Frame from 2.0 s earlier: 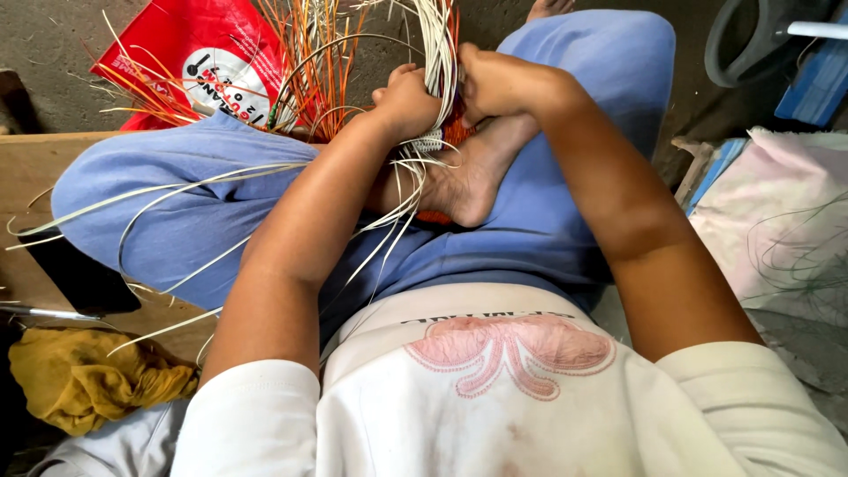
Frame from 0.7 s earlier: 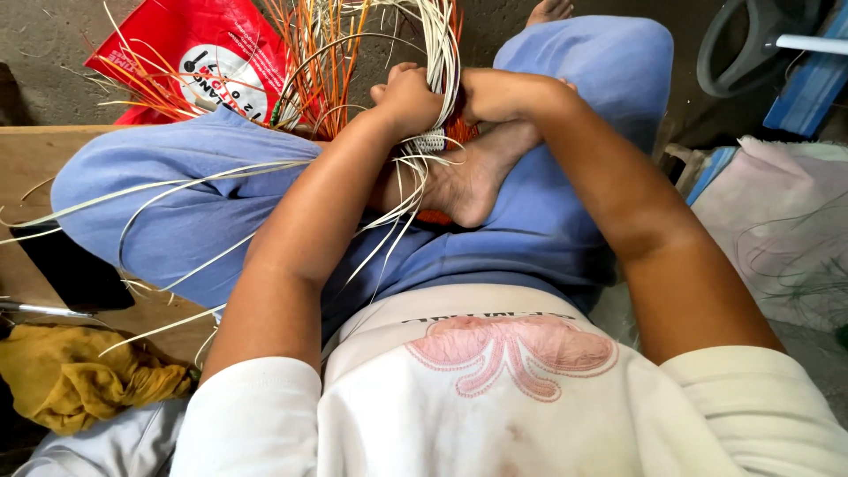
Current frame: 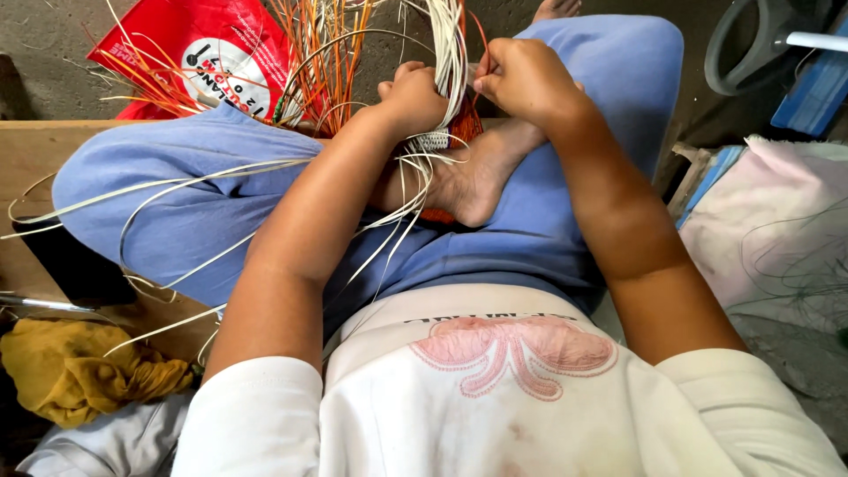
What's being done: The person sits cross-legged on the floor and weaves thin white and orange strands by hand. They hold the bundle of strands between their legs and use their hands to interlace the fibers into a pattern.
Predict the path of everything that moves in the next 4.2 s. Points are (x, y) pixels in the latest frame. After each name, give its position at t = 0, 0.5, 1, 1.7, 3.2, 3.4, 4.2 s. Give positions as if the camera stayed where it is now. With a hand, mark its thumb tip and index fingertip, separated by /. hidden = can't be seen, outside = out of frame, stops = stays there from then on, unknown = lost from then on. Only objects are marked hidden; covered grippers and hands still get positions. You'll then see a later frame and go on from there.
woven bundle of white and orange strands: (445, 113) (452, 110) (444, 103) (470, 91) (451, 120) (454, 119) (448, 127)
left hand: (454, 99)/(446, 96) (464, 100)/(460, 93) (455, 85)/(436, 102) (466, 47)/(466, 17) unknown
right hand: (482, 84)/(485, 83) (469, 95)/(470, 83) (438, 93)/(469, 74) (471, 111)/(468, 59) (580, 11)/outside outside (642, 323)/(636, 326)

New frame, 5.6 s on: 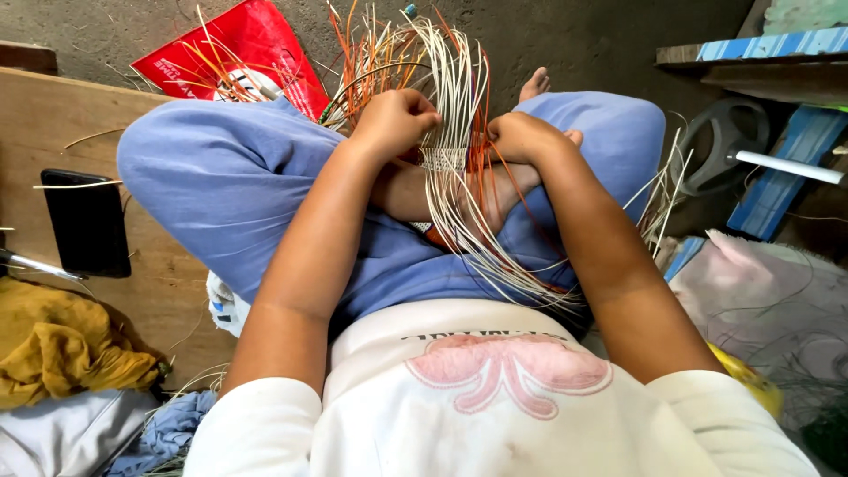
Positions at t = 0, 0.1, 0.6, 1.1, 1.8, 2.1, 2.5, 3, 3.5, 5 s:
woven bundle of white and orange strands: (450, 148) (453, 147) (473, 142) (466, 138) (457, 143) (441, 134) (439, 148) (439, 150) (435, 140) (453, 144)
left hand: (437, 118)/(433, 120) (443, 126)/(440, 127) (480, 148)/(501, 133) (500, 170)/(519, 146) (536, 207)/(541, 170) (529, 161)/(534, 153) (475, 240)/(485, 224) (483, 226)/(508, 172) (538, 250)/(536, 248) (482, 94)/(472, 85)
right hand: (479, 165)/(492, 150) (486, 164)/(496, 145) (496, 155)/(489, 151) (533, 229)/(522, 196) (751, 244)/(718, 211) (536, 118)/(540, 119) (484, 140)/(490, 124) (525, 117)/(533, 97) unknown

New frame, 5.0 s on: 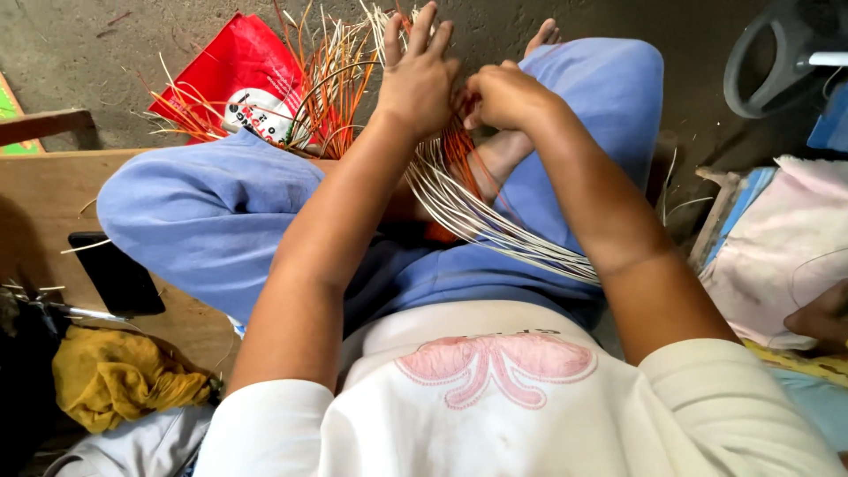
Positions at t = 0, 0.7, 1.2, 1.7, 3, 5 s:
woven bundle of white and orange strands: (440, 148) (435, 145) (436, 149) (438, 153) (428, 136) (420, 139)
left hand: (460, 91)/(449, 82) (439, 98)/(437, 91) (466, 108)/(450, 116) (463, 119)/(466, 114) (370, 7)/outside (387, 22)/(397, 1)
right hand: (473, 123)/(473, 116) (470, 118)/(467, 126) (469, 118)/(464, 125) (468, 113)/(473, 116) (473, 105)/(471, 112) (459, 115)/(464, 118)

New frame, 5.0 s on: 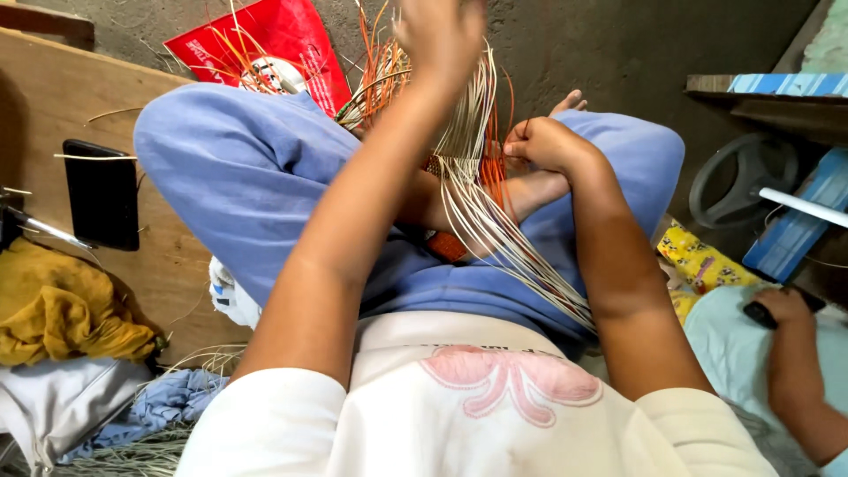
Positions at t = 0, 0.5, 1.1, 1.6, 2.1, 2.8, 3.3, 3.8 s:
woven bundle of white and orange strands: (464, 159) (474, 168) (474, 172) (470, 155) (478, 165) (480, 169) (472, 157) (471, 143)
long orange weaving strand: hidden hidden hidden hidden hidden hidden (357, 165) (372, 89)
left hand: (487, 50)/(504, 36) (494, 134)/(495, 133) (521, 144)/(505, 138) (594, 63)/(575, 71) (503, 134)/(502, 131) (511, 179)/(507, 167) (199, 190)/(194, 194) (146, 14)/(81, 2)
right hand: (507, 149)/(510, 153) (512, 142)/(511, 144) (519, 153)/(522, 151) (508, 146)/(502, 142) (516, 141)/(519, 143) (503, 139)/(507, 150) (511, 138)/(512, 146) (514, 126)/(516, 131)

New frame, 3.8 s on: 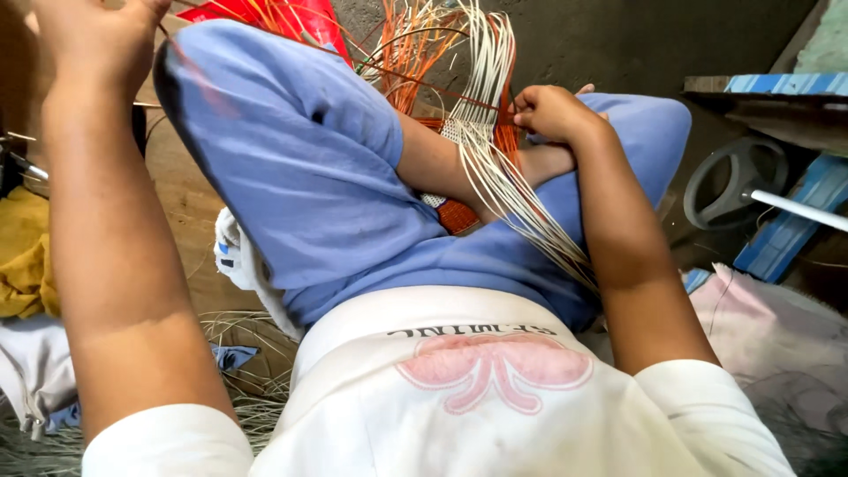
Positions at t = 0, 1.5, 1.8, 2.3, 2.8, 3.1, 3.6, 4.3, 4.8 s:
woven bundle of white and orange strands: (477, 133) (488, 151) (496, 147) (497, 149) (495, 147) (493, 149) (497, 154) stops
long orange weaving strand: (384, 72) (461, 138) (490, 144) (491, 145) (491, 145) (492, 146) hidden hidden hidden
left hand: outside (388, 107)/(394, 97) (466, 124)/(473, 126) (473, 136)/(474, 109) (457, 141)/(472, 143) (458, 147)/(469, 142) (479, 136)/(472, 139) (473, 144)/(477, 145) (477, 144)/(469, 145)
right hand: (520, 117)/(521, 122) (512, 109)/(512, 109) (497, 120)/(495, 124) (474, 138)/(487, 143) (476, 122)/(499, 136) (517, 43)/(514, 51) (484, 125)/(490, 127) (481, 159)/(479, 158) (477, 160)/(480, 160)

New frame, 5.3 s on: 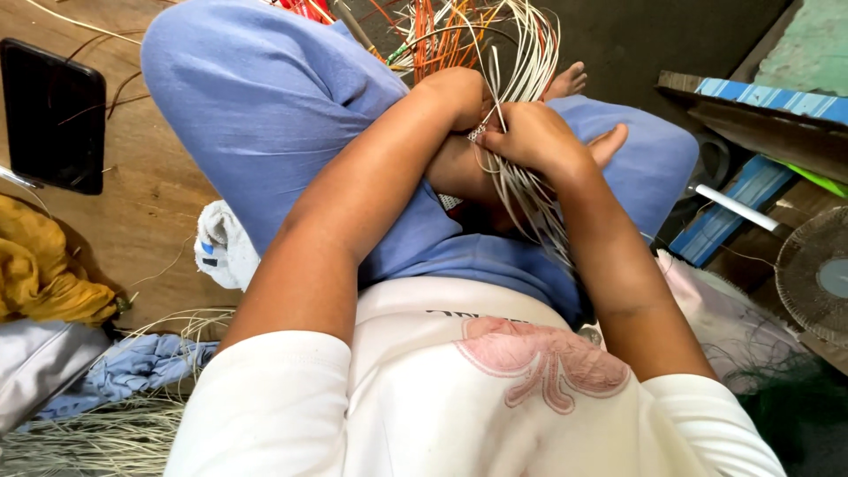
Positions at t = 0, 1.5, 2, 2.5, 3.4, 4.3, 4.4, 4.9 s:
woven bundle of white and orange strands: (504, 135) (492, 118) (497, 114) (489, 125) (496, 120) (495, 126) stops
left hand: (479, 115)/(481, 123) (461, 114)/(459, 109) (474, 117)/(472, 106) (450, 120)/(457, 116) (469, 117)/(471, 110) (471, 117)/(464, 108) (462, 113)/(464, 112) (471, 117)/(467, 106)
right hand: (486, 136)/(499, 142) (520, 80)/(515, 78) (477, 123)/(491, 131) (548, 7)/(551, 11) (487, 126)/(484, 126) (497, 81)/(498, 91) (490, 84)/(488, 94) (485, 131)/(485, 131)

